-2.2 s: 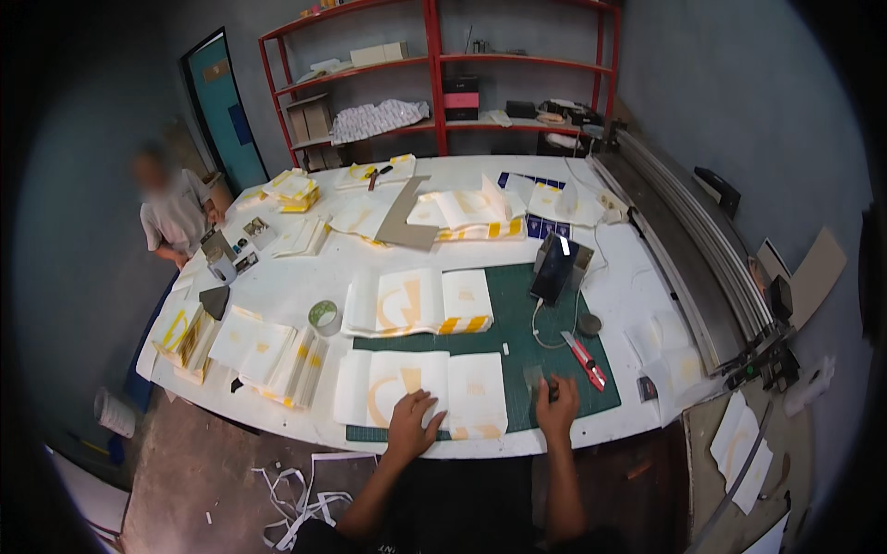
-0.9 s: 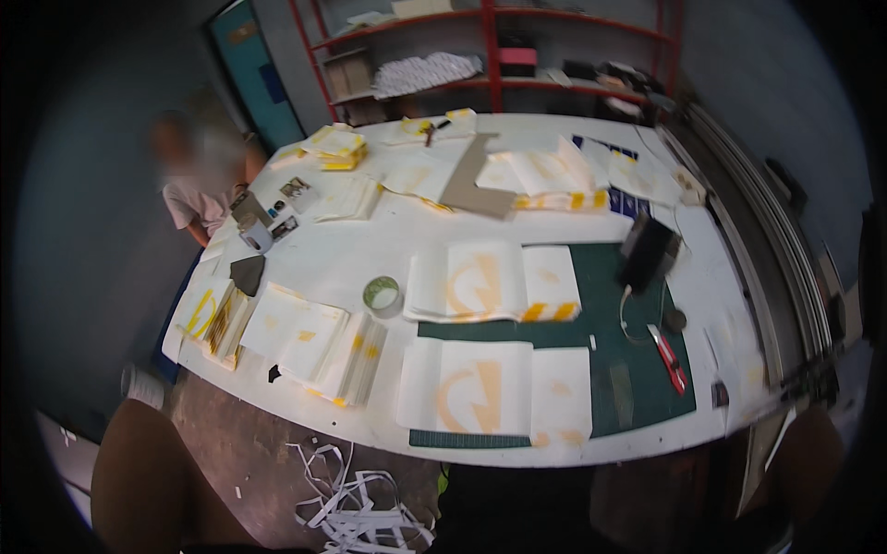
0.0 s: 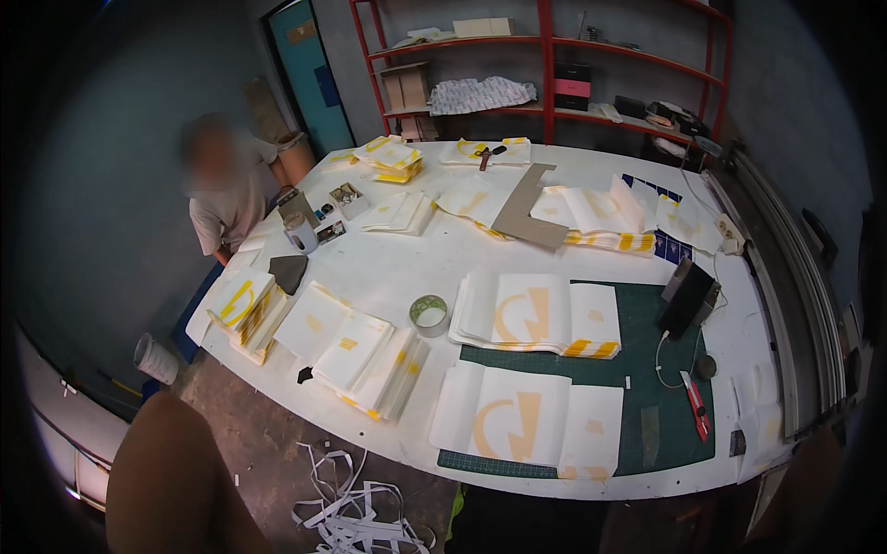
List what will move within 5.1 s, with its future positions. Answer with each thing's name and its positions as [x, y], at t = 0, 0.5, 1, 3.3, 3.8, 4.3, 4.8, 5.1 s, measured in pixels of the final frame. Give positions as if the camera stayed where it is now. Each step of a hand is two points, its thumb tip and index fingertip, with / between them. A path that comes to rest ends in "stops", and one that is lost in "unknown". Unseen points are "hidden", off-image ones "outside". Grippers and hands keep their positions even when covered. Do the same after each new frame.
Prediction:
right hand: [483, 180]/[499, 157] [489, 176]/[502, 154] [565, 165]/[575, 138] [839, 366]/[848, 336] unknown

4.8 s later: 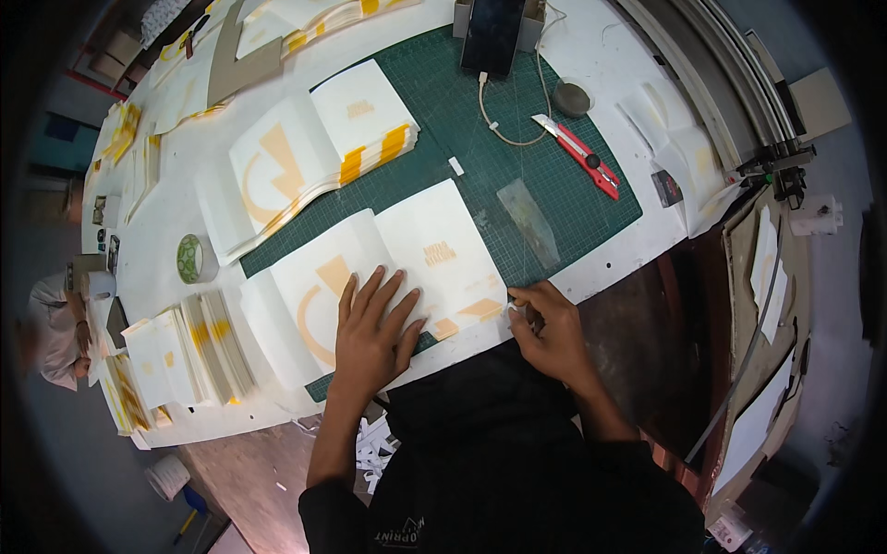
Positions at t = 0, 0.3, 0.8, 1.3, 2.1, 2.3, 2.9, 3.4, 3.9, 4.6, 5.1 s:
left hand: [417, 322]/[416, 294] [415, 323]/[416, 298] [415, 322]/[417, 298] [417, 321]/[421, 298] [415, 320]/[419, 298] [416, 320]/[420, 297] [419, 332]/[424, 313] [458, 353]/[441, 321] [456, 352]/[439, 320] stops
right hand: [515, 313]/[512, 290] [512, 314]/[510, 290] [500, 309]/[493, 282] [484, 329]/[486, 286] [498, 316]/[491, 297] [481, 325]/[473, 316] [460, 312]/[466, 309] [458, 309]/[465, 300] [460, 301]/[475, 283] [465, 295]/[483, 287] [464, 294]/[482, 291]

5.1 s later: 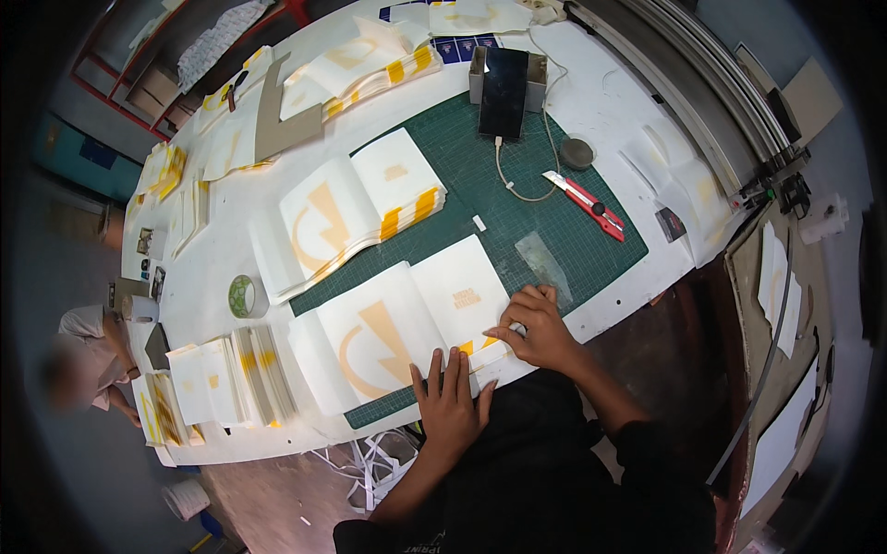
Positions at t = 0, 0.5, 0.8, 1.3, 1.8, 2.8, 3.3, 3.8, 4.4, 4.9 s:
white paper sheet with yellow logo: [395, 323] [397, 324] [402, 324] [399, 325] [401, 323] [394, 319] [249, 166] [344, 211] stops
clear plastic creasing tool: [543, 269] [543, 269] [543, 269] [539, 276] [504, 356] [563, 280] [556, 282] [552, 268] stops
left hand: [488, 385]/[462, 356] [494, 382]/[467, 351] [496, 378]/[474, 347] [472, 346]/[469, 341] [470, 343]/[460, 325] [466, 336]/[456, 333] [330, 153]/[335, 141] [429, 215]/[413, 204] [469, 362]/[460, 324] [474, 369]/[465, 329]
right hand: [489, 334]/[505, 331] [490, 334]/[504, 328] [521, 315]/[536, 300] [536, 285]/[550, 270] [502, 360]/[511, 341] [561, 279]/[574, 264] [555, 281]/[566, 266] [551, 267]/[559, 251] [529, 343]/[528, 317] [523, 348]/[516, 333]

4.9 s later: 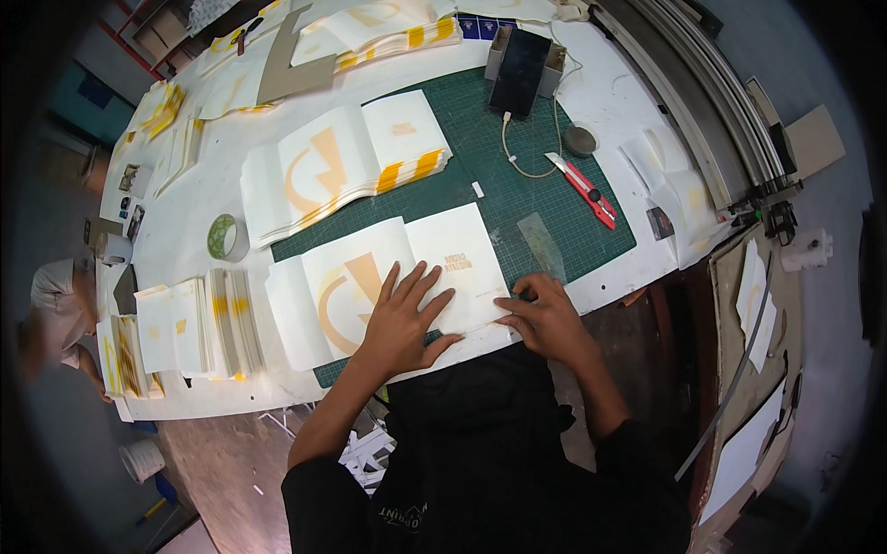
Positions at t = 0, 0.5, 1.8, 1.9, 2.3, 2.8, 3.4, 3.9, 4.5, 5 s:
white paper sheet with yellow logo: [385, 281] [384, 280] [384, 279] [384, 277] [396, 281] [645, 228] [743, 296] [754, 299] stops
long metal ruler: [741, 366] [741, 366] [741, 366] [741, 366] [741, 366] [741, 366] [741, 366] [741, 366] [754, 375] [768, 406]
left hand: [454, 336]/[450, 294] [454, 333]/[448, 312] [443, 317]/[439, 314] [438, 311]/[435, 308] [443, 342]/[441, 341] [439, 346]/[436, 325] [441, 319]/[440, 302] [412, 324]/[412, 310] [433, 297]/[433, 284] [430, 300]/[432, 287]
right hand: [505, 321]/[500, 304] [502, 309]/[500, 302] [495, 288]/[501, 277] [507, 274]/[515, 261] [484, 265]/[473, 267] [730, 292]/[724, 283] [784, 328]/[795, 332] [719, 317]/[743, 318] [712, 429]/[722, 438] [724, 441]/[724, 451]

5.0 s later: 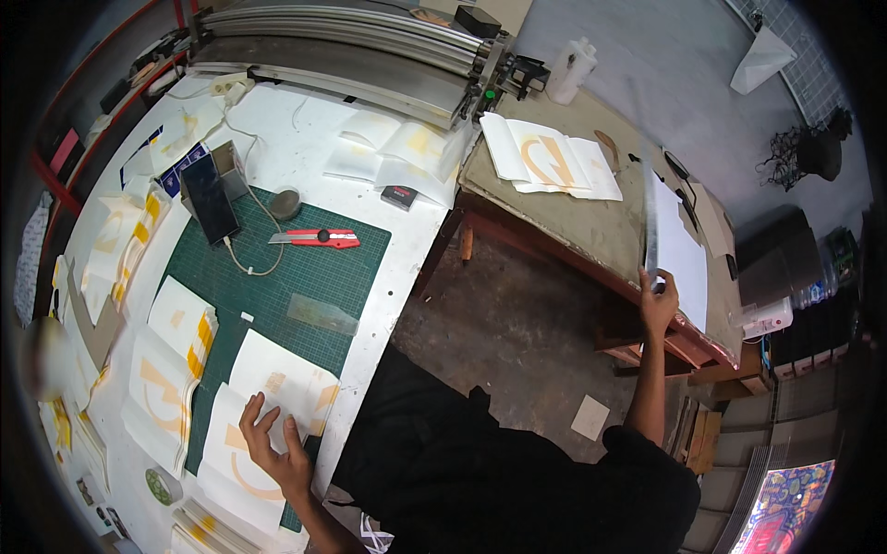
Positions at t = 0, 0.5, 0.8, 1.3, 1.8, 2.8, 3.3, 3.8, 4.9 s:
long metal ruler: [651, 211] [579, 195] [564, 237] stops
left hand: [285, 420]/[277, 411] [283, 429]/[273, 422] [304, 433]/[294, 427] [312, 427]/[305, 412] [334, 425]/[306, 411] [324, 423]/[305, 411] [329, 428]/[306, 413] [353, 425]/[315, 417] [360, 417]/[318, 408]
right hand: [642, 272]/[654, 276] [584, 249]/[605, 237] [393, 354]/[382, 337] [352, 377]/[329, 360] [352, 379]/[329, 363] [349, 388]/[323, 368] [325, 402]/[325, 393] [320, 396]/[322, 387] [322, 379]/[326, 364]

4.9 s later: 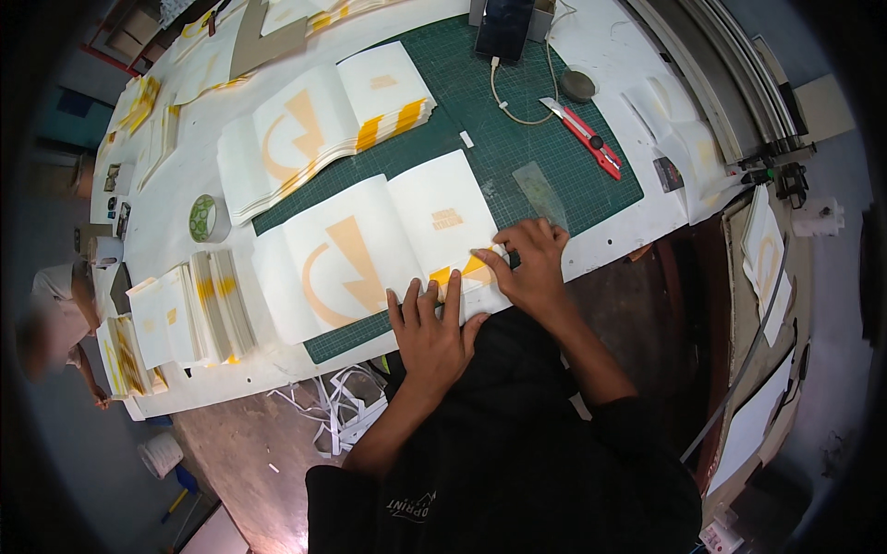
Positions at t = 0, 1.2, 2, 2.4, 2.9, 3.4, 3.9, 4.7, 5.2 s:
white paper sheet with yellow logo: [373, 249] [374, 245] [373, 246] [377, 240] [275, 202] [283, 88] [316, 129] [324, 121] [324, 121]
clear plastic creasing tool: [541, 197] [535, 259] [483, 283] [553, 188] [541, 195] [536, 190] [531, 190] [537, 197] [537, 197]
left hand: [482, 315]/[455, 275] [448, 273]/[446, 260] [452, 271]/[435, 246] [471, 282]/[463, 264] [228, 209]/[214, 210] [356, 73]/[361, 70] [410, 139]/[406, 114] [452, 264]/[444, 232] [447, 265]/[441, 236]
right hand: [483, 254]/[499, 245] [533, 262]/[542, 244] [485, 289]/[493, 268] [554, 179]/[564, 165] [544, 185]/[553, 167] [536, 185]/[545, 168] [537, 176]/[544, 157] [503, 258]/[516, 242] [502, 274]/[512, 244]

